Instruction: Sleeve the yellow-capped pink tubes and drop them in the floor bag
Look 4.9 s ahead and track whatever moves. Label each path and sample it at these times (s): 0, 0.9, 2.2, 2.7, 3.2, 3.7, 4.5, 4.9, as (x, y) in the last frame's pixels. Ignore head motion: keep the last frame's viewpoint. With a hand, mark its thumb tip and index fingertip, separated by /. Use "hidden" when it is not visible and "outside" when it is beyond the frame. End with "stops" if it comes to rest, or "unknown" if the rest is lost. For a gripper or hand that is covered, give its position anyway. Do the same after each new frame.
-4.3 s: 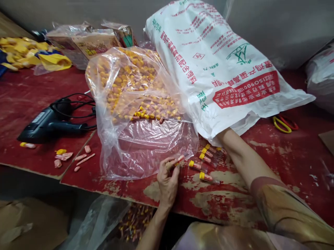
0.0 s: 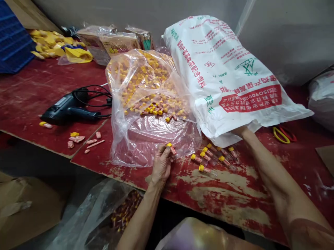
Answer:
yellow-capped pink tube: (172, 148) (212, 180) (226, 174) stops
yellow-capped pink tube: hidden hidden (177, 141) (177, 141) (175, 140) (207, 170) (217, 192) (222, 195)
left hand: (171, 147)/(169, 144) (209, 183)/(211, 174) (176, 144)/(177, 141) (174, 145)/(178, 140) (175, 143)/(173, 140) (206, 173)/(202, 166) (214, 191)/(214, 186) (219, 196)/(222, 192)
right hand: (224, 118)/(225, 121) (218, 186)/(217, 180) unknown

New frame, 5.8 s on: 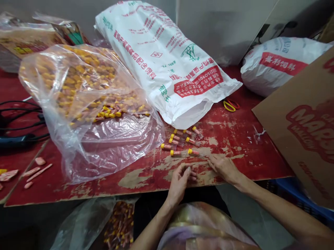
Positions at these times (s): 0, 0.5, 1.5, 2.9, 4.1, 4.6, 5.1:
yellow-capped pink tube: (176, 153) (176, 153) (176, 153) (175, 153) (166, 169) hidden hidden
yellow-capped pink tube: (191, 141) (191, 141) (191, 141) (175, 171) hidden hidden hidden
yellow-capped pink tube: (194, 152) (193, 152) (178, 170) (167, 175) hidden hidden hidden
yellow-capped pink tube: (179, 172) (175, 174) (172, 173) (163, 176) hidden hidden hidden
bunch of sleeved yellow-capped tubes: hidden hidden hidden hidden (158, 177) (97, 236) hidden
left hand: (192, 166)/(192, 166) (178, 169)/(177, 164) (179, 168)/(180, 162) (172, 169)/(170, 162) (160, 173)/(161, 165) (100, 228)/(103, 218) unknown
right hand: (209, 161)/(209, 164) (194, 155)/(193, 150) (188, 161)/(185, 158) (179, 157)/(178, 154) (165, 177)/(163, 171) (162, 155)/(164, 147) (176, 162)/(177, 159)

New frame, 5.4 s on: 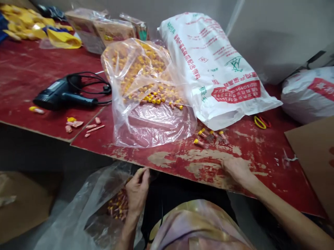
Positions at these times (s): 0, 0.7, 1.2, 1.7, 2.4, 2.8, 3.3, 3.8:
left hand: (148, 171)/(149, 169) (198, 157)/(196, 155) (198, 160)/(195, 157) (195, 158)/(196, 154) (194, 160)/(193, 155) (198, 160)/(195, 155) (192, 159)/(192, 153) (196, 160)/(194, 151)
right hand: (228, 164)/(228, 170) (204, 151)/(202, 146) (209, 153)/(212, 158) (202, 157)/(200, 158) (210, 149)/(213, 152) (207, 150)/(207, 153) (208, 133)/(209, 132) (211, 153)/(214, 157)

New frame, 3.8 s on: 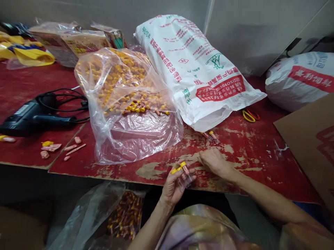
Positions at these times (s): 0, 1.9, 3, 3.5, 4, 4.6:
bunch of sleeved yellow-capped tubes: hidden hidden (190, 177) (187, 168) (186, 172) (189, 169)
left hand: (184, 170)/(182, 159) (150, 181)/(154, 182) (199, 169)/(197, 165) (190, 162)/(188, 157) (189, 166)/(187, 161) (192, 163)/(192, 159)

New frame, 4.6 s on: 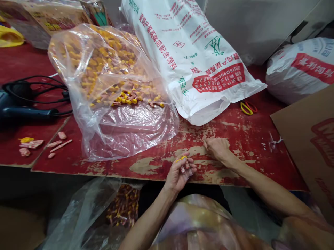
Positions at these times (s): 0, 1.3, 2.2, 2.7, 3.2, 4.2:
yellow-capped pink tube: hidden hidden hidden hidden (124, 106) (186, 153)
left hand: (187, 160)/(187, 155) (82, 181)/(80, 178) (125, 103)/(126, 101) (124, 105)/(125, 100) (127, 108)/(122, 104) (184, 157)/(180, 153)
right hand: (206, 144)/(208, 147) (207, 120)/(207, 116) unknown

